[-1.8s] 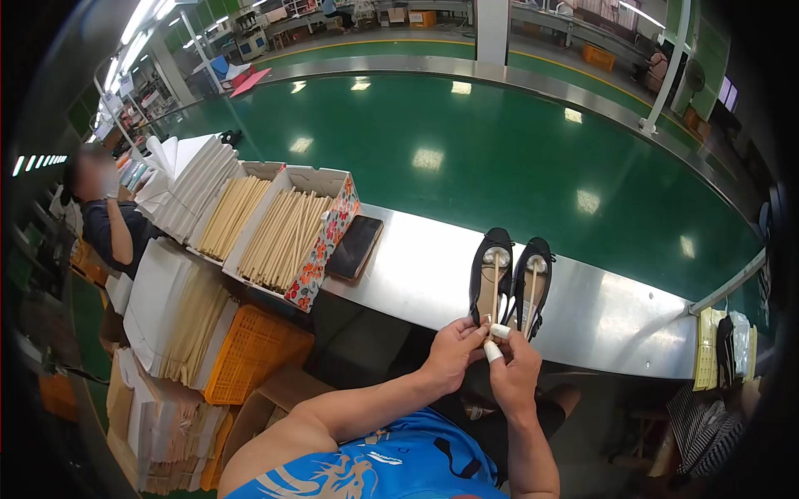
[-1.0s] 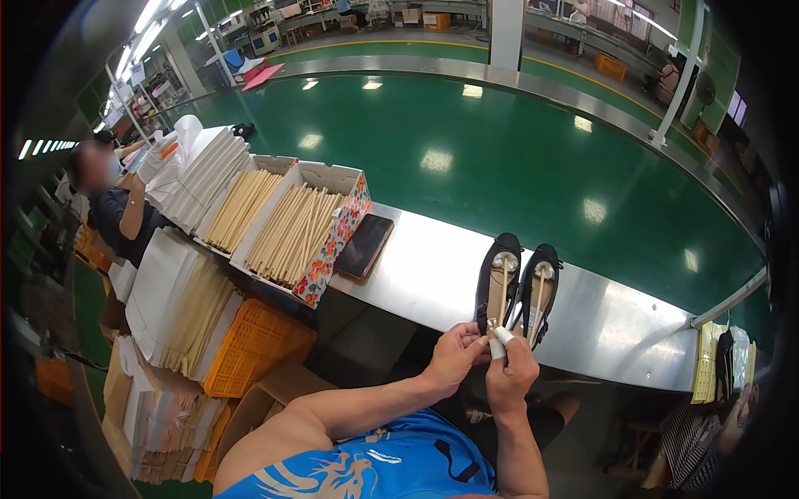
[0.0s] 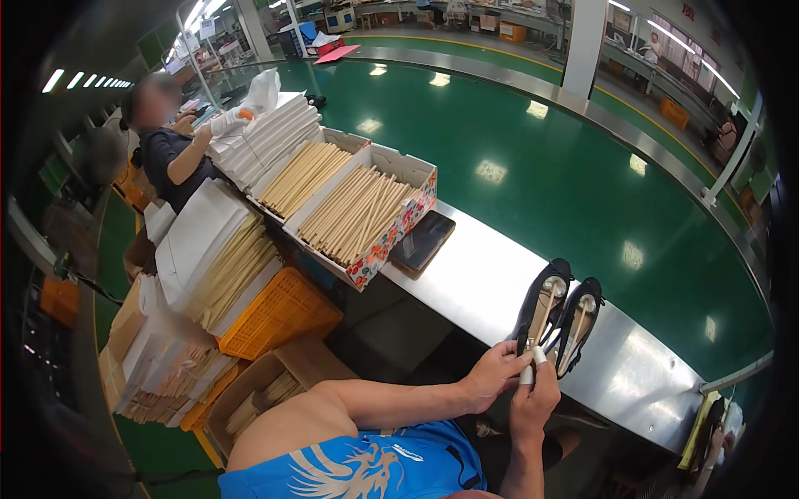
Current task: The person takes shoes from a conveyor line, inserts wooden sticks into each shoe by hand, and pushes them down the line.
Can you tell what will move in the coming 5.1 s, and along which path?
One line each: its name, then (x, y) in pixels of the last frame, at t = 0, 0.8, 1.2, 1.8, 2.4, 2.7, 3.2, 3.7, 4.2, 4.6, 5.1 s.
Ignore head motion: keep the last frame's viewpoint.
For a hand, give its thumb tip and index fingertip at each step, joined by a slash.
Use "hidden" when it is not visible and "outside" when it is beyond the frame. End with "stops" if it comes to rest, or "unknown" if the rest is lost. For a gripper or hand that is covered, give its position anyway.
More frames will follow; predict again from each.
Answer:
black slingback shoe: (544, 308) (542, 307) (547, 310) (550, 310) (544, 311) (527, 339) (524, 344) (530, 343) (644, 367) (668, 386) (670, 386)
black slingback shoe: (578, 326) (578, 326) (578, 326) (583, 320) (577, 315) (558, 322) (551, 319) (554, 326) (665, 362) (690, 379) (690, 384)
left hand: (529, 352)/(534, 350) (525, 350)/(531, 352) (519, 350)/(525, 357) (539, 361)/(544, 368) (547, 366)/(549, 368) (566, 279)/(574, 264) (573, 334)/(576, 287) (574, 327)/(585, 289) (546, 318)/(547, 304) (546, 322)/(545, 312) (542, 314)/(542, 308)
right hand: (531, 368)/(534, 353) (517, 374)/(523, 359) (519, 376)/(527, 359) (570, 353)/(575, 332) (574, 343)/(574, 327) (569, 351)/(565, 340) (567, 352)/(564, 342) (571, 353)/(566, 341) (670, 379)/(670, 368) (697, 376)/(703, 368) (606, 306)/(607, 298)

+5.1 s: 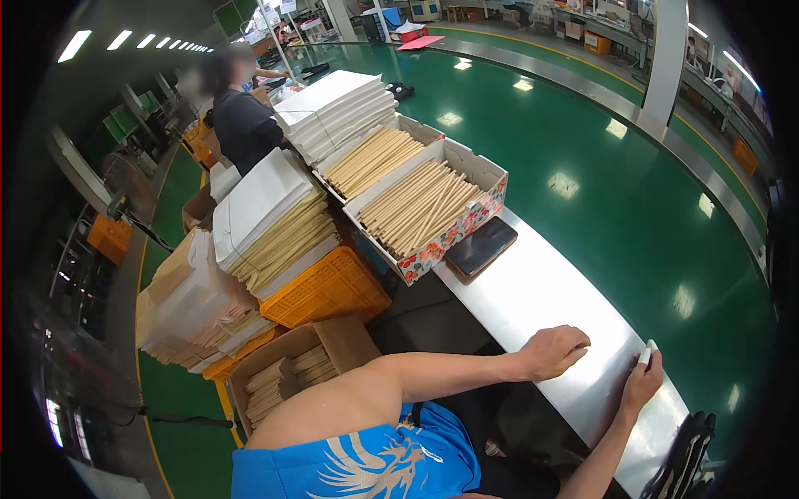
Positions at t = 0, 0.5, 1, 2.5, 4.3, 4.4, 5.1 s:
right hand: (646, 354)/(649, 346) (647, 357)/(646, 351) (645, 358)/(645, 353) (645, 362)/(645, 357) stops

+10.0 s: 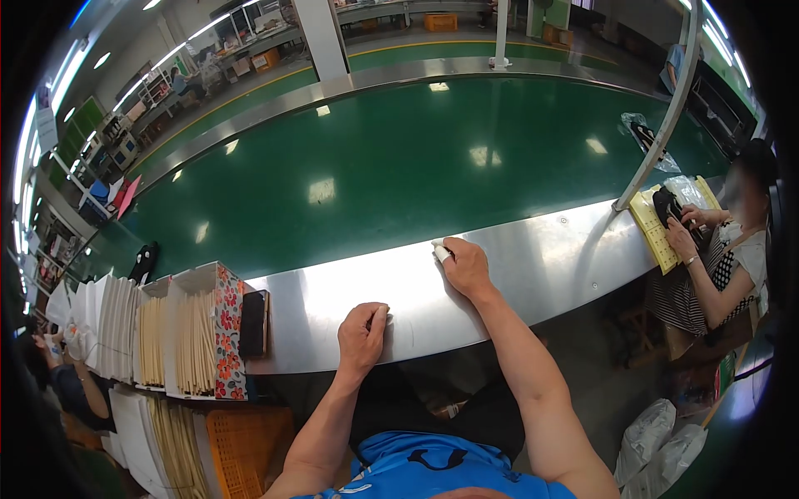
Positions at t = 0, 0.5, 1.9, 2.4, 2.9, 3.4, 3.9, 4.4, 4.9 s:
right hand: (442, 250)/(443, 251) (443, 251)/(440, 248) (441, 248)/(436, 242) (443, 246)/(438, 241) (445, 244)/(440, 241) (396, 251)/(389, 242) (446, 248)/(438, 237) stops

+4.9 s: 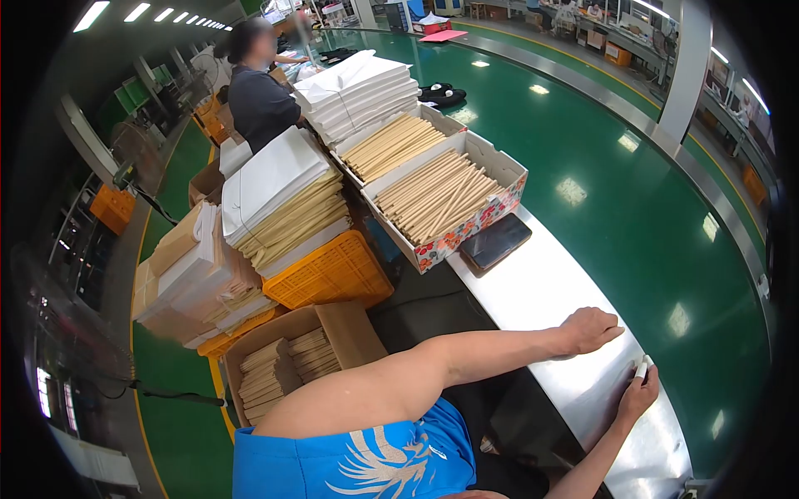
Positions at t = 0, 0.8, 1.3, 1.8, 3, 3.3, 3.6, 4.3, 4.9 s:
left hand: (619, 328)/(603, 332) (620, 327)/(603, 333) (617, 320)/(615, 326) (609, 332)/(619, 319) (608, 331)/(613, 329) (620, 321)/(616, 329) (622, 318)/(609, 333) stops

